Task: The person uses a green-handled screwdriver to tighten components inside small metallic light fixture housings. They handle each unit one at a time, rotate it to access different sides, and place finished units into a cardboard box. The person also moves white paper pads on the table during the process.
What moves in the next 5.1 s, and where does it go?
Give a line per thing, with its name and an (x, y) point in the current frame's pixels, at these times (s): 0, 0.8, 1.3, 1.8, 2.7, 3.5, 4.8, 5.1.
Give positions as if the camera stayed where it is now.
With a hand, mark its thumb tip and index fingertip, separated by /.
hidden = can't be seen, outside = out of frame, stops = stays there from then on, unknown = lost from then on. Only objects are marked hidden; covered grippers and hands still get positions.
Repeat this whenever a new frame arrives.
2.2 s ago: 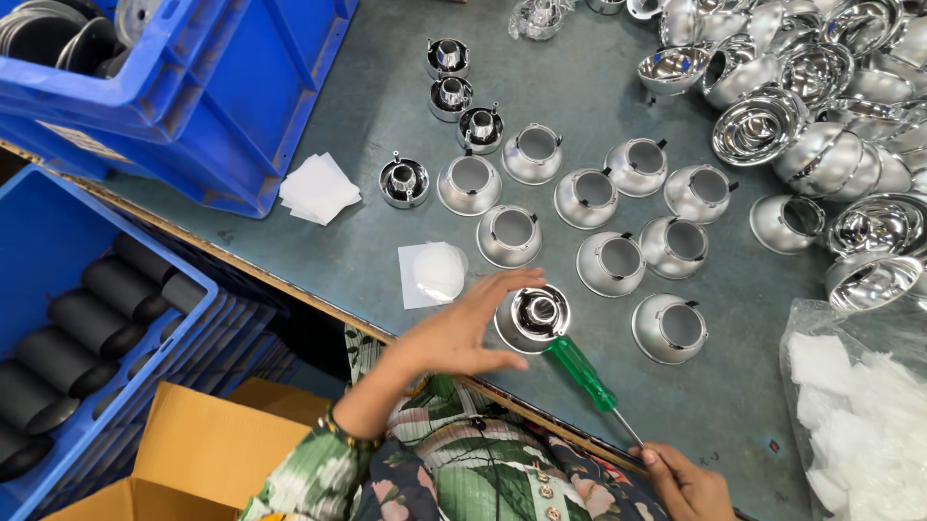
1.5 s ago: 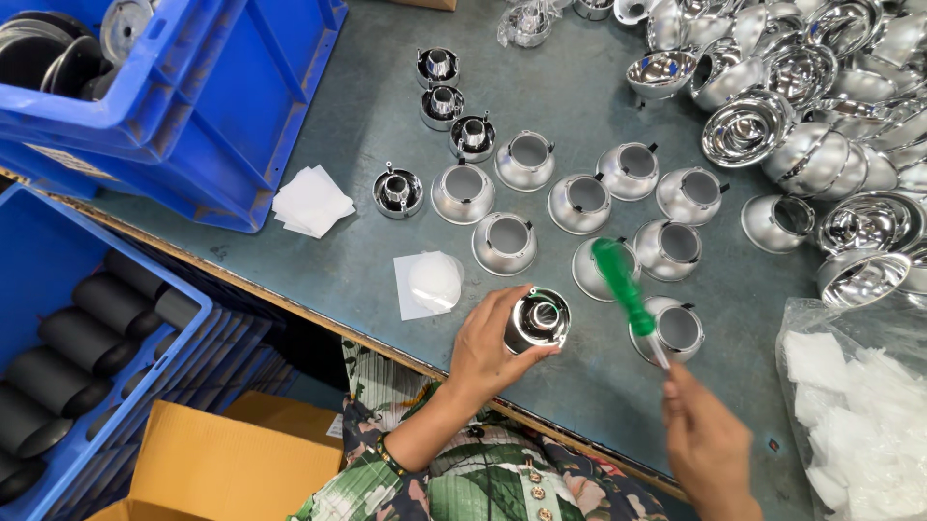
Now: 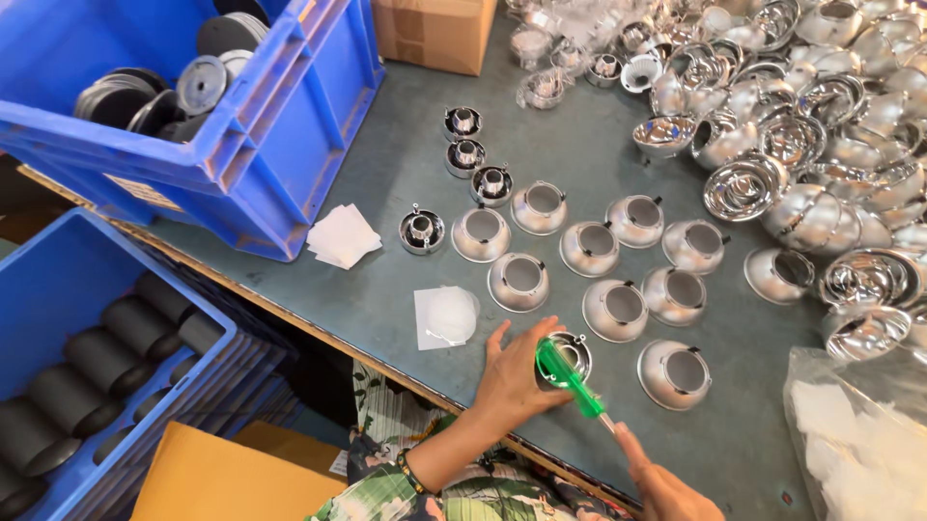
green-handled screwdriver: (582, 394) hidden hidden (621, 387) (646, 333) (643, 358) (625, 385) (621, 389)
assembled metal light fixture: (562, 360) (475, 7) outside outside outside outside hidden hidden
silver cone housing: (519, 281) (519, 281) (519, 281) (519, 281) (519, 281) (519, 281) (549, 343) (546, 346)
chrome and black insert: (422, 230) (422, 230) (422, 230) (422, 230) (443, 225) (582, 314) (553, 322) (550, 327)
open brown cardboard box: (432, 32) (432, 32) outside (449, 73) stops
left hand: (579, 399)/(552, 320) (498, 5)/outside (494, 19)/(478, 1) (522, 63)/(509, 33) (463, 244)/(436, 188) (571, 340)/(567, 275) (561, 381)/(558, 287) (562, 383)/(557, 307)

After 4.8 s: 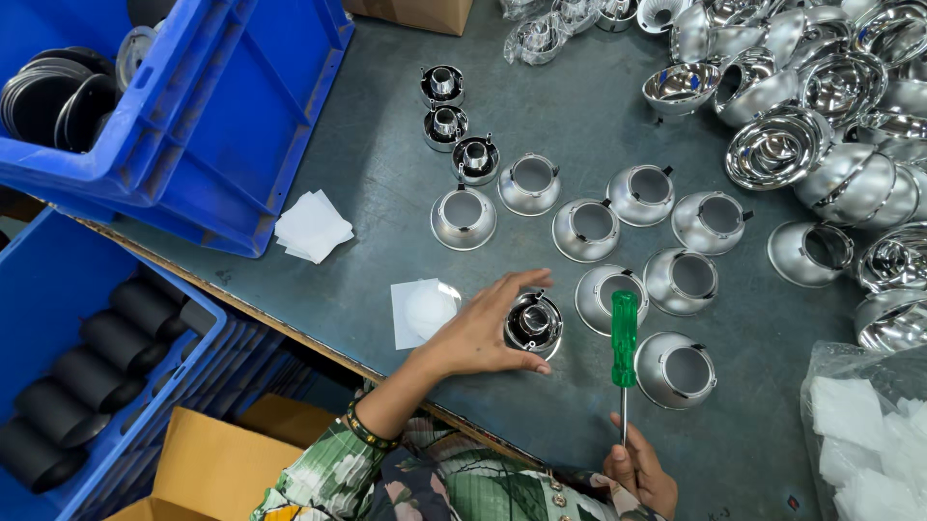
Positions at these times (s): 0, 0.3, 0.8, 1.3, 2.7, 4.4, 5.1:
green-handled screwdriver: (624, 362) (619, 366) (613, 372) (631, 368) (673, 375) (610, 346) (638, 329)
silver cone housing: (533, 336) (532, 337) (530, 336) (535, 333) (533, 343) outside hidden
left hand: (546, 374)/(546, 271) (549, 375)/(546, 291) (544, 365)/(534, 308) (549, 363)/(545, 304) (532, 368)/(531, 264) (538, 94)/(535, 60) (537, 212)/(554, 154)
right hand: (616, 448)/(622, 418) (610, 451)/(618, 422) (606, 455)/(615, 425) (632, 458)/(637, 428) (659, 455)/(667, 426) (593, 378)/(609, 355) (621, 415)/(635, 382)

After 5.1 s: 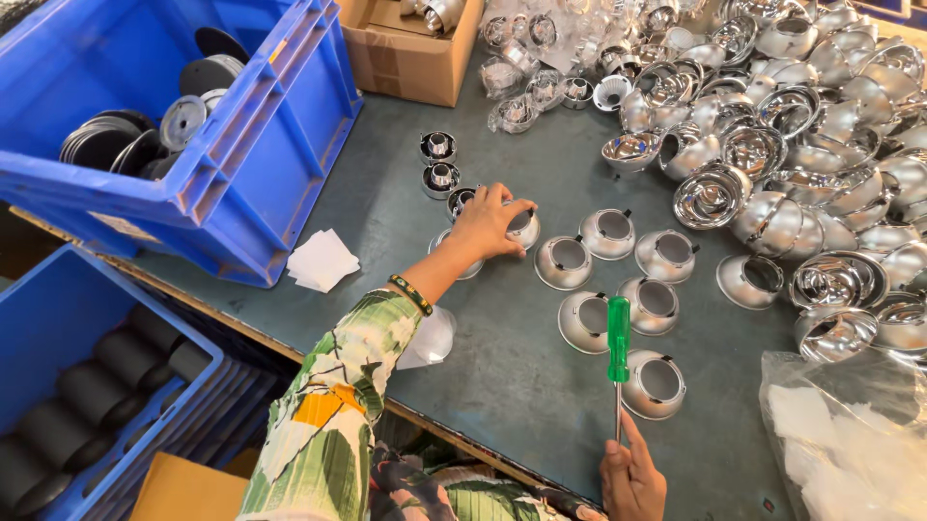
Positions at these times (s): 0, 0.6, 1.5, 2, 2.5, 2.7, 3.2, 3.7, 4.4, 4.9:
green-handled screwdriver: (618, 362) (627, 354) (622, 357) (622, 361) (621, 367) (615, 366) (617, 368) (618, 374) (610, 390) (596, 401)
silver cone housing: (519, 226) (515, 354) (515, 354) (515, 354) (522, 365) (521, 362) (530, 357) (530, 361) (522, 372) (527, 375)
chrome and black insert: (440, 178) (440, 178) (441, 175) (457, 201) (521, 344) (517, 338) (530, 343) (530, 345) (526, 351) (527, 356)
left hand: (521, 257)/(534, 207) (515, 361)/(516, 286) (437, 197)/(454, 163) (476, 220)/(451, 173) (516, 385)/(532, 323) (533, 376)/(526, 311) (540, 381)/(540, 312) (542, 398)/(544, 322) (535, 397)/(541, 344) (538, 399)/(541, 347)
right hand: (610, 446)/(620, 414) (619, 443)/(628, 409) (608, 442)/(620, 409) (607, 446)/(619, 414) (608, 453)/(621, 419) (605, 452)/(618, 416) (608, 454)/(618, 418) (609, 460)/(620, 426) (603, 478)/(614, 443) (613, 493)/(619, 457)

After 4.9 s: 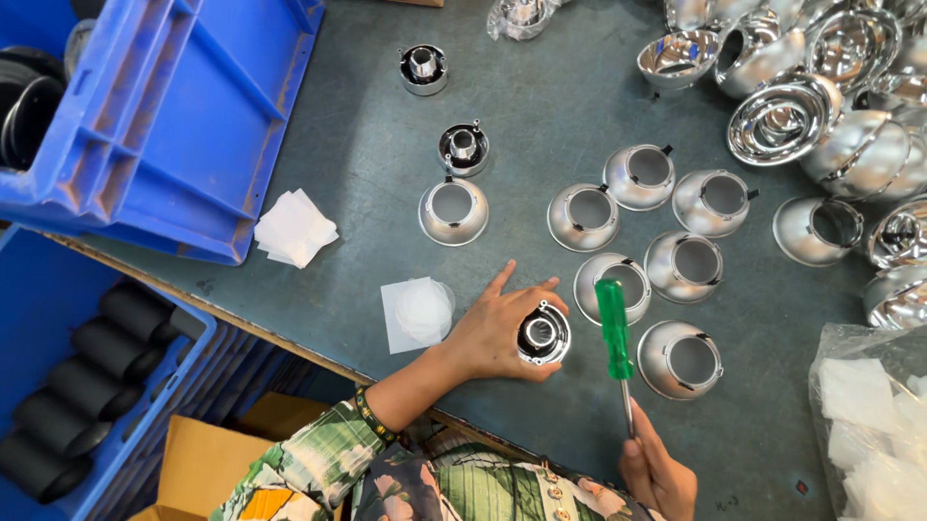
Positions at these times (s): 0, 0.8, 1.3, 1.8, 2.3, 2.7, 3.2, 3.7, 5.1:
green-handled screwdriver: (617, 353) (592, 352) (603, 351) (594, 322) (635, 344) (650, 325) (617, 332) (712, 359) (616, 370)
silver cone housing: (542, 339) (546, 326) (525, 293) (534, 330) (543, 329) (543, 327) (538, 335) (553, 330) (557, 349)
chrome and black insert: (540, 333) (545, 320) (526, 287) (536, 322) (546, 325) (546, 322) (547, 321) (558, 317) (563, 338)
left hand: (553, 367)/(557, 311) (559, 357)/(564, 273) (564, 332)/(513, 252) (548, 372)/(534, 282) (577, 371)/(529, 295) (576, 369)/(528, 295) (537, 363)/(538, 275) (578, 357)/(536, 293) (578, 380)/(554, 304)
right hand: (631, 446)/(639, 411) (615, 440)/(634, 404) (620, 434)/(621, 399) (621, 414)/(620, 373) (645, 445)/(656, 406) (651, 430)/(663, 390) (639, 427)/(643, 382) (680, 445)/(703, 414) (643, 466)/(648, 427)

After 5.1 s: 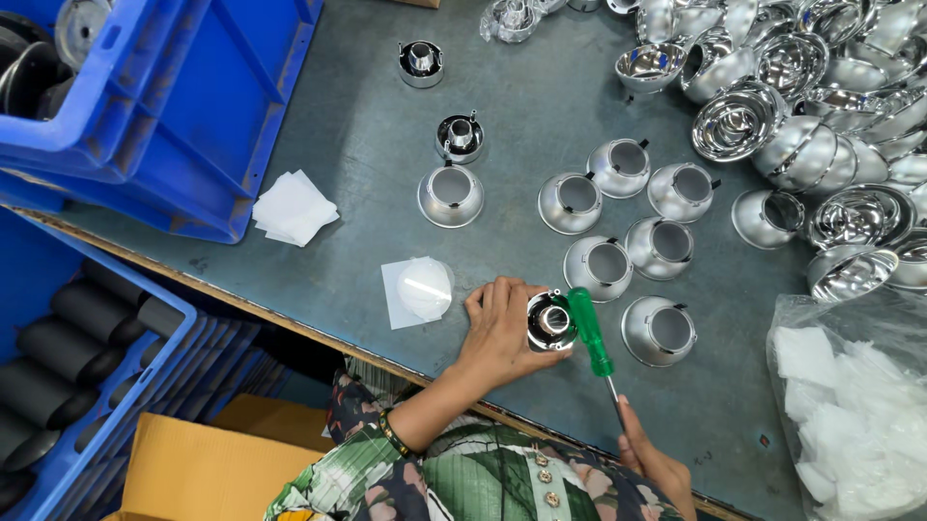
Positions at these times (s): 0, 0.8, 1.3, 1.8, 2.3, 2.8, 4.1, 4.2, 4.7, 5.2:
green-handled screwdriver: (597, 353) (596, 330) (595, 319) (595, 310) (601, 303) (609, 293) (560, 271) (560, 259) (589, 247) (577, 271)
silver cone housing: (549, 324) (535, 317) (463, 47) outside outside outside hidden hidden hidden hidden
chrome and black insert: (552, 318) (542, 307) (481, 81) hidden hidden hidden hidden hidden hidden hidden
silver cone housing: (569, 203) (569, 203) (569, 203) (569, 203) (566, 208) (517, 310) (513, 308) (513, 308) (518, 328) (520, 321)
chrome and black insert: (459, 137) (459, 137) (459, 137) (459, 137) (459, 137) (459, 137) (475, 299) (478, 319) (511, 318) (522, 317)
left hand: (566, 357)/(543, 287) (537, 358)/(527, 264) (460, 40)/(446, 52) (534, 56)/(538, 64) (556, 229)/(583, 174) (512, 343)/(521, 272) (482, 316)/(477, 272) (485, 337)/(479, 287) (529, 347)/(512, 281) (548, 347)/(522, 283)
right hand: (624, 442)/(628, 404) (627, 416)/(634, 382) unknown

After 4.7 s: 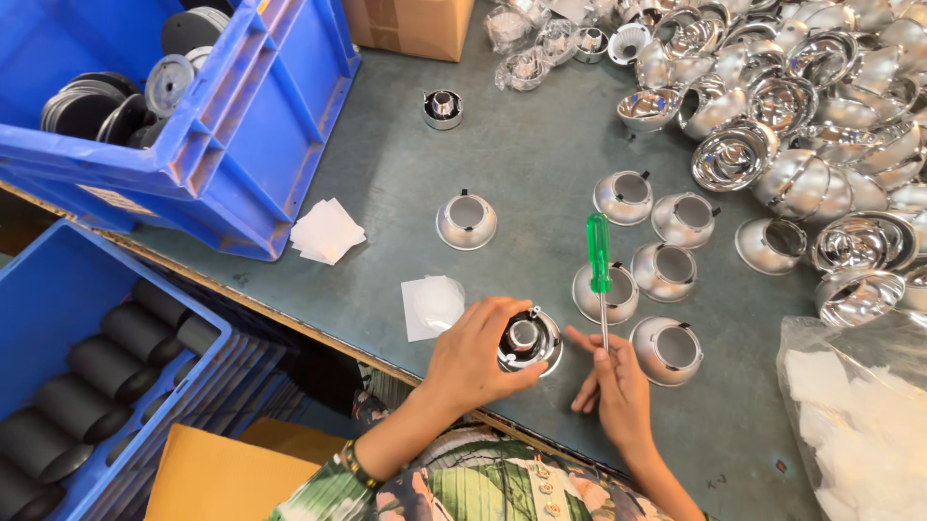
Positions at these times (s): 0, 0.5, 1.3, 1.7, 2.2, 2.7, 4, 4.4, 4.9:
green-handled screwdriver: (600, 275) (589, 298) (589, 302) (585, 304) (579, 306) (578, 313) (603, 350) (587, 347) (622, 334)
left hand: (541, 366)/(524, 301) (560, 369)/(534, 306) (562, 383)/(544, 303) (546, 385)/(537, 310) (543, 395)/(543, 305) (536, 384)/(533, 331) (552, 364)/(556, 290) (561, 404)/(507, 325) (566, 367)/(533, 303)
right hand: (604, 352)/(594, 346) (586, 377)/(579, 364) (583, 380)/(577, 364) (581, 384)/(575, 369) (576, 388)/(572, 372) (575, 392)/(569, 376) (619, 443)/(621, 407) (610, 436)/(606, 403) (627, 432)/(634, 389)

